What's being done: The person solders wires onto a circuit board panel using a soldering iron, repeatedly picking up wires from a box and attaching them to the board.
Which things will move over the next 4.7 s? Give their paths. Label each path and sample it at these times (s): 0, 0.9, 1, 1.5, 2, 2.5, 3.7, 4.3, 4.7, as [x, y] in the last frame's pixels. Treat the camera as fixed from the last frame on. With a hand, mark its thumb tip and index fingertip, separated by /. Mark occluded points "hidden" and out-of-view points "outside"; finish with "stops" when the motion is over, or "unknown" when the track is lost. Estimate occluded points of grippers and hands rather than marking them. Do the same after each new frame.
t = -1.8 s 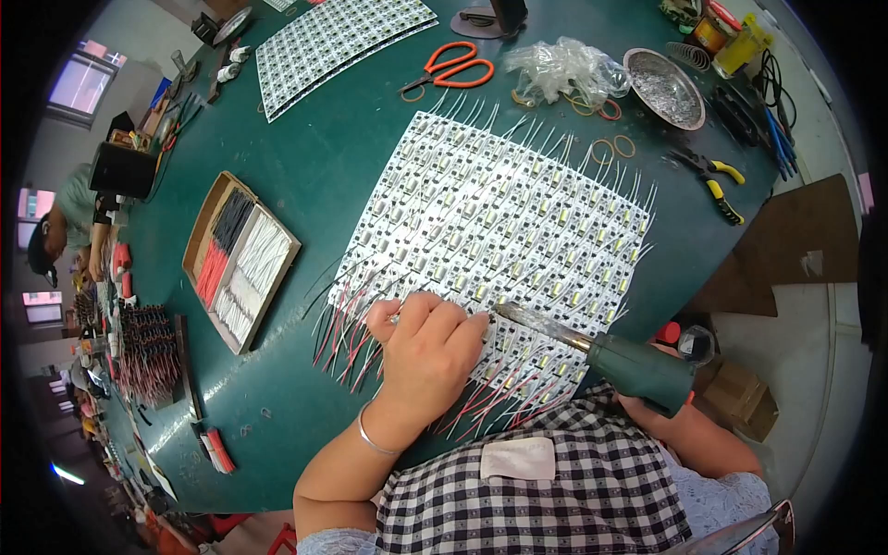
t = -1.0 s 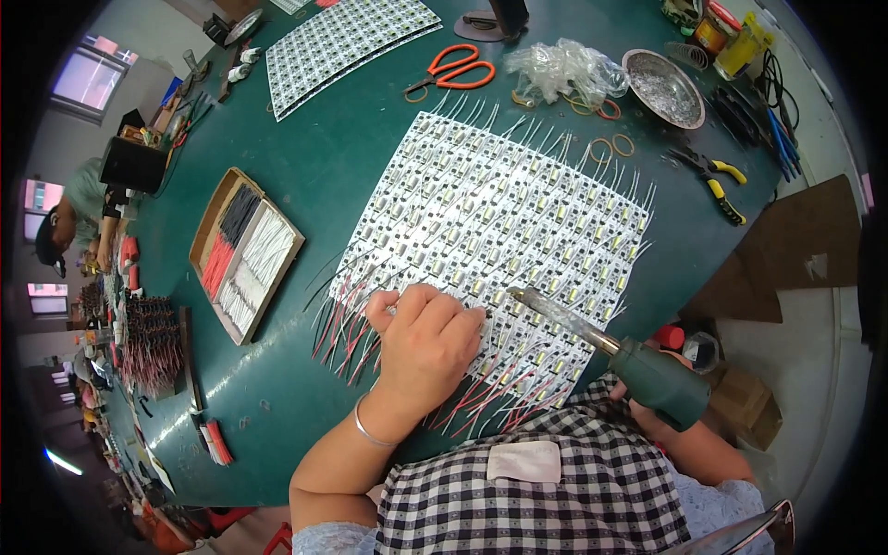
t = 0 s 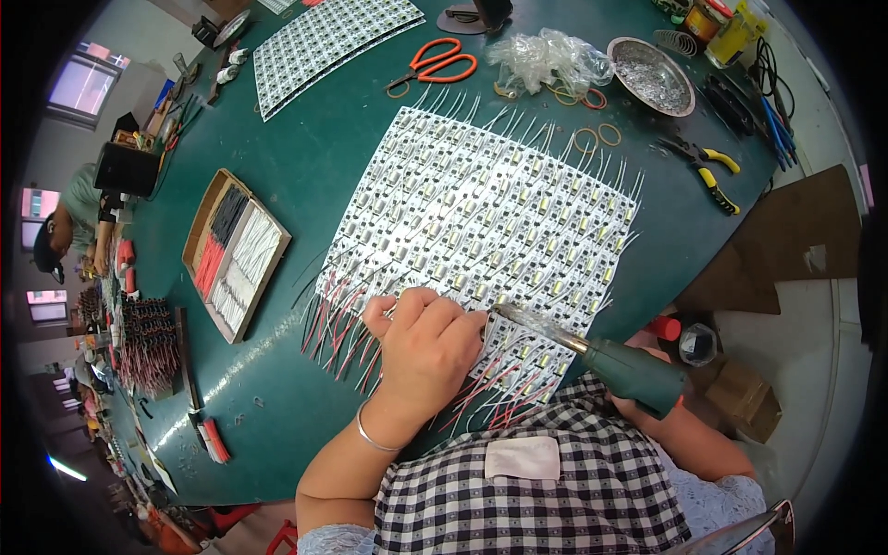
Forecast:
green soldering gun: [617, 368] [641, 373] [640, 373] [630, 378] [623, 382] [649, 378] [640, 385] [658, 375] [651, 293]
small bunch of thin wires: [388, 315] [379, 321] [392, 326] [409, 324] [410, 321] [408, 322] [423, 322] [423, 316] [432, 313]
left hand: [466, 329]/[479, 321] [469, 337]/[481, 326] [479, 340]/[494, 332] [487, 341]/[501, 331] [487, 342]/[501, 332] [482, 338]/[496, 334] [499, 344]/[512, 338] [496, 339]/[509, 335] [499, 344]/[503, 343]
right hand: [608, 398]/[598, 370] [629, 394]/[623, 365] [625, 398]/[614, 364] [619, 409]/[611, 387] [614, 402]/[604, 383] [636, 406]/[626, 383] [630, 403]/[624, 391] [623, 414]/[625, 370] [661, 330]/[628, 296]

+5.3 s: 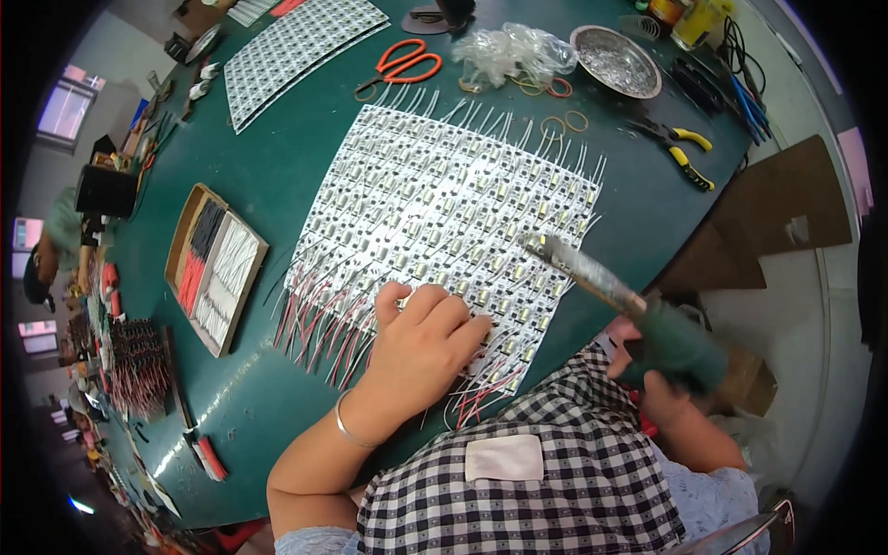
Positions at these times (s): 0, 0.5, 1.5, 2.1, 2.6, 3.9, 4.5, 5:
green soldering gun: [666, 333] [620, 381] [620, 376] [621, 372] [704, 293] [606, 236] [605, 222] [623, 204]
left hand: [468, 340]/[481, 328] [464, 341]/[482, 330] [460, 339]/[475, 328] [466, 337]/[477, 331] [462, 340]/[474, 335] [383, 393]/[386, 384] [203, 292]/[199, 282] [223, 221]/[221, 214]
right hand: [658, 370]/[626, 325] [607, 405]/[600, 382] [608, 407]/[604, 381] [606, 403]/[602, 381] [684, 323]/[675, 289] [624, 260]/[593, 237] [623, 253]/[600, 218] [646, 231]/[612, 209]

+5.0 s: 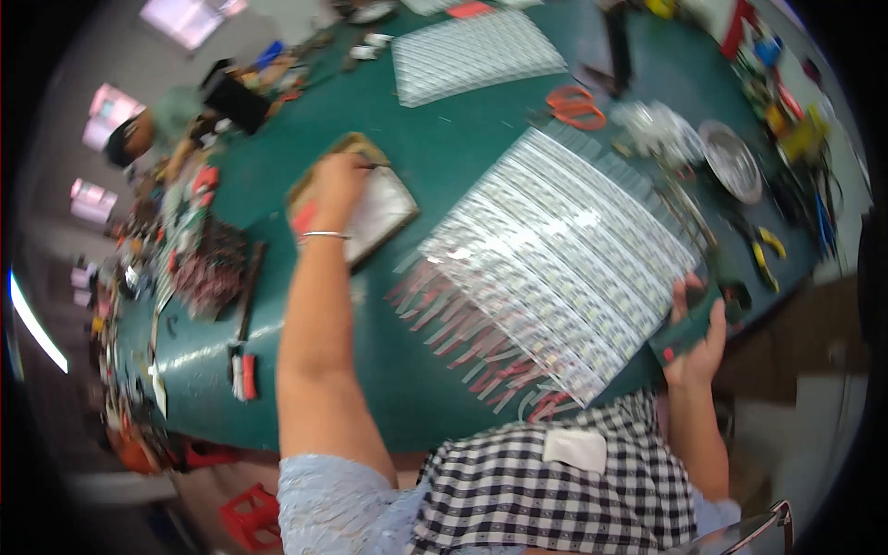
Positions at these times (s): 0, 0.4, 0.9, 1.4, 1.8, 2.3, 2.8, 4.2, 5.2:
green soldering gun: [710, 277] [717, 279] [723, 285] [738, 389] [678, 437] [663, 434] [667, 433] [670, 441] [682, 440]
left hand: [363, 170]/[361, 164] [345, 167]/[344, 157] [497, 240]/[516, 234] [569, 370]/[592, 362] [572, 357]/[588, 352] [572, 357]/[589, 352] [572, 355]/[590, 350] [580, 360]/[600, 358] [580, 359]/[597, 356]
right hand: [721, 304]/[701, 279] [721, 305]/[705, 275] [728, 311]/[709, 281] [738, 429]/[714, 376] [655, 460]/[662, 439] [645, 453]/[661, 422] [646, 454]/[663, 422] [650, 454]/[654, 435] [659, 451]/[662, 433]

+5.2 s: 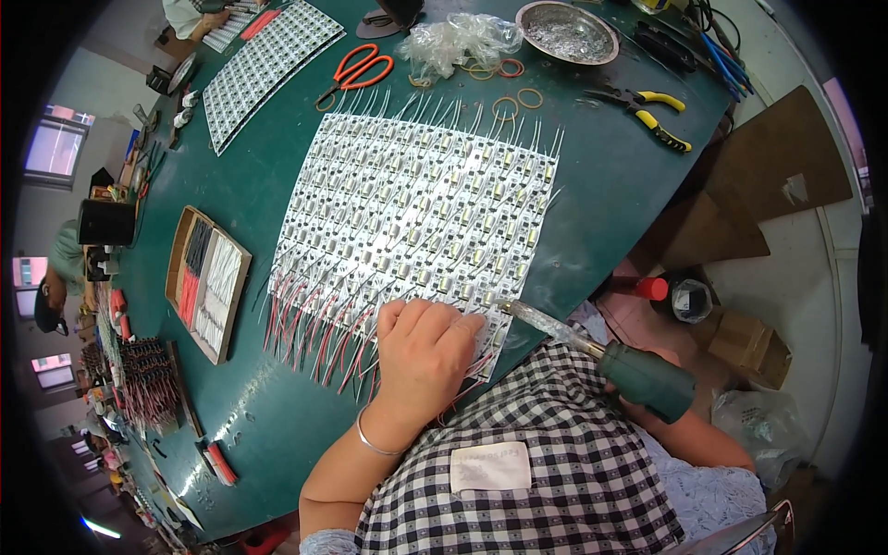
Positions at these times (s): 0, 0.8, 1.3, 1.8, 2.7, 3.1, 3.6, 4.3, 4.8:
green soldering gun: [631, 372] [644, 360] [610, 363] [637, 372] [634, 375] [637, 365] [650, 295] [630, 276] [630, 276]
left hand: [463, 332]/[477, 323] [403, 349]/[407, 344] [463, 341]/[464, 334] [469, 352]/[482, 341] [469, 349]/[480, 339] [470, 348]/[480, 335] [276, 296]/[282, 291] [200, 231]/[199, 228] [242, 254]/[241, 248]
right hand: [608, 393]/[603, 373] [620, 382]/[613, 362] [600, 385]/[597, 365] [618, 394]/[614, 374] [610, 401]/[608, 374] [614, 387]/[609, 367] [639, 336]/[632, 297] [616, 320]/[610, 282] [613, 319]/[603, 279]

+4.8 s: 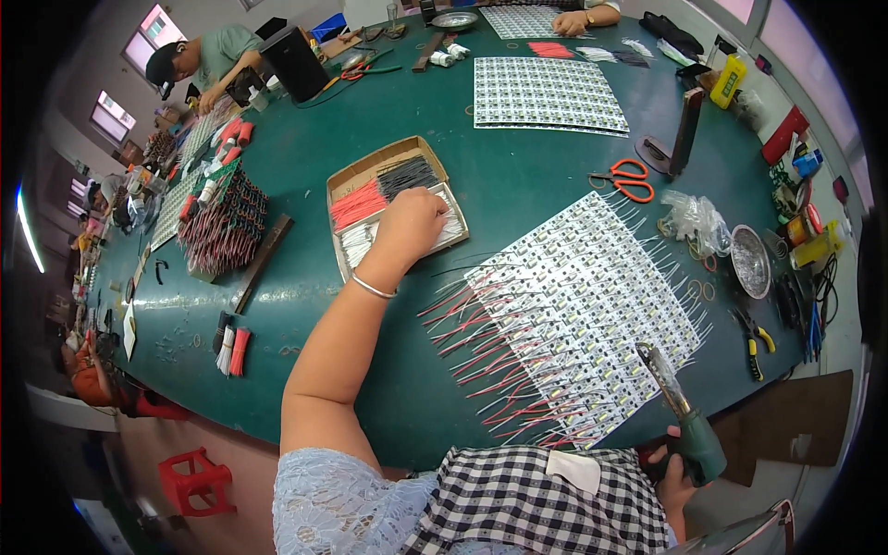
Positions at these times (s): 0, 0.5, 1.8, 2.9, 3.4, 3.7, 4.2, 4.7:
green soldering gun: [697, 434] [693, 450] [670, 427] [746, 330] [693, 282] [656, 285] [612, 315] [599, 307]
bunch of white and black wires: [444, 222] [450, 221] [539, 401] [501, 266] [441, 240] stops
left hand: [442, 218]/[442, 213] [448, 209]/[446, 206] [535, 409]/[548, 401] [488, 271]/[508, 264] [491, 263]/[503, 259] [491, 269]/[505, 267] stops
right hand: [673, 454]/[680, 428] [668, 471]/[681, 444] [644, 466]/[655, 410] [742, 362]/[731, 324] [707, 305]/[689, 286] [663, 315]/[650, 287] [601, 355]/[609, 322] [593, 344]/[601, 315]

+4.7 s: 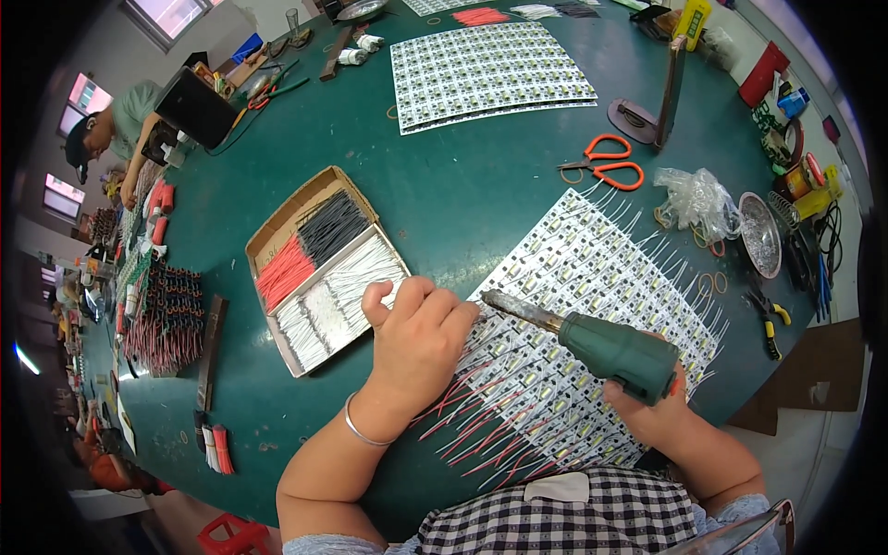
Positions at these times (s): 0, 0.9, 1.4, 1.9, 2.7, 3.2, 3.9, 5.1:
green soldering gun: [599, 345] [633, 348] [646, 362] [614, 368] [607, 371] [640, 367] [639, 390] [652, 376]
bunch of white and black wires: [390, 297] [392, 291] [389, 305] [404, 302] [402, 298] [402, 299] [419, 319] [423, 313]
left hand: [460, 316]/[466, 316] [457, 317]/[466, 314] [462, 329]/[475, 324] [467, 332]/[482, 327] [466, 327]/[481, 325] [467, 327]/[480, 327] [486, 349]/[498, 342] [484, 344]/[489, 348]
right hand: [598, 393]/[603, 354] [624, 395]/[627, 347] [636, 409]/[637, 364] [609, 414]/[615, 376] [603, 417]/[607, 381] [622, 413]/[625, 377] [629, 432]/[630, 404] [636, 422]/[642, 389]

